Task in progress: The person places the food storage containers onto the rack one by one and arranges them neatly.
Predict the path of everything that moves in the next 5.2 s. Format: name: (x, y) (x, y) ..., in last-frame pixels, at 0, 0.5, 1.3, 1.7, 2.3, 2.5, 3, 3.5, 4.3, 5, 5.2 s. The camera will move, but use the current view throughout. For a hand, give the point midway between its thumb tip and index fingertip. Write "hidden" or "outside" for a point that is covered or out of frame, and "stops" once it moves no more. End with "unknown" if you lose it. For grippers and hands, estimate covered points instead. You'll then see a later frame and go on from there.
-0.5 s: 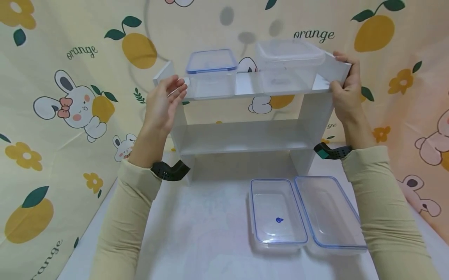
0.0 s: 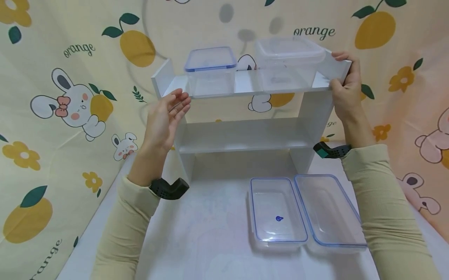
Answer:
left hand: (184, 92) (198, 112) (218, 144) (226, 156) (238, 171) (243, 177) (248, 187) (255, 199) (261, 210) stops

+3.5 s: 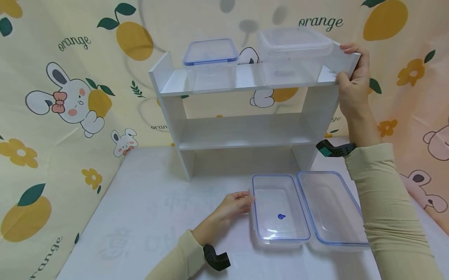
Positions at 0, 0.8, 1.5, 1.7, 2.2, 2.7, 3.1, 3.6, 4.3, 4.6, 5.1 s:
clear rectangular container with blue vent on lid: (279, 210) (279, 210) (279, 211) (280, 211) (277, 206) (276, 203) (275, 200) (274, 196) (273, 188) (273, 183) (273, 177)
left hand: (257, 197) (263, 208) (263, 209) (263, 208) (259, 204) (259, 202) (258, 199) (257, 193) (254, 186) (254, 183) (252, 176)

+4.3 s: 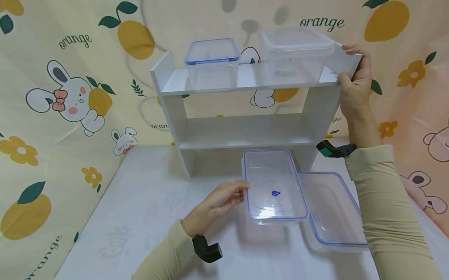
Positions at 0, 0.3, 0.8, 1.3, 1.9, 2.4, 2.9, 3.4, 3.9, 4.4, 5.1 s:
clear rectangular container with blue vent on lid: (274, 187) (273, 183) (273, 176) (274, 168) (275, 160) (276, 158) (276, 154) (275, 153) (276, 151) (277, 148) (279, 141)
left hand: (254, 186) (254, 182) (253, 176) (252, 168) (252, 161) (254, 157) (254, 153) (253, 152) (252, 150) (254, 148) (255, 144)

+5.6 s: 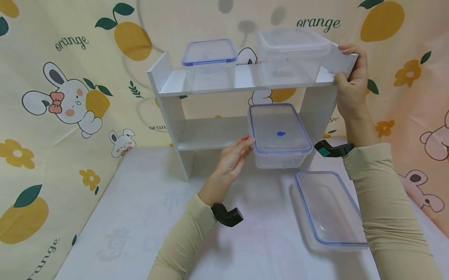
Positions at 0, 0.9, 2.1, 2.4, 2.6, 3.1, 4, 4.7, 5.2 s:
clear rectangular container with blue vent on lid: (279, 135) (279, 130) (279, 130) (280, 128) (280, 126) (283, 122) stops
left hand: (256, 138) (252, 137) (273, 153) (275, 150) (275, 147) (279, 142) (277, 155) (283, 172) (291, 185)

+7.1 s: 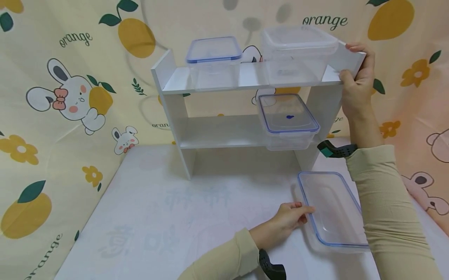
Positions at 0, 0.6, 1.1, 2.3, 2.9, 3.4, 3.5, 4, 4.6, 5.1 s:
large clear rectangular container with plain blue-rimmed lid: (333, 212) (329, 212) (321, 211) (296, 213) (281, 209) (269, 204) (267, 203) (257, 201) (245, 194) (241, 191)
left hand: (313, 208) (311, 210) (302, 208) (277, 207) (263, 205) (250, 200) (249, 199) (237, 198) (225, 194) (220, 190)

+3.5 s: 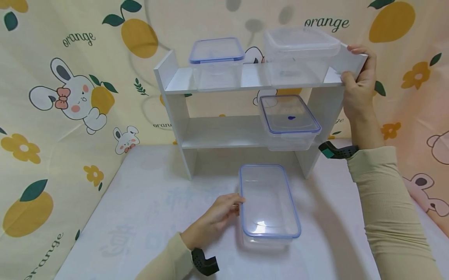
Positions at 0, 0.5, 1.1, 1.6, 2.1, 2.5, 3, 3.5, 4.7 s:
large clear rectangular container with plain blue-rimmed lid: (268, 203) (258, 201) (247, 195) (242, 191) (238, 187) (235, 185) (232, 181) (231, 176) (228, 163)
left hand: (250, 199) (239, 199) (226, 195) (221, 191) (217, 186) (214, 184) (211, 179) (209, 175) (206, 163)

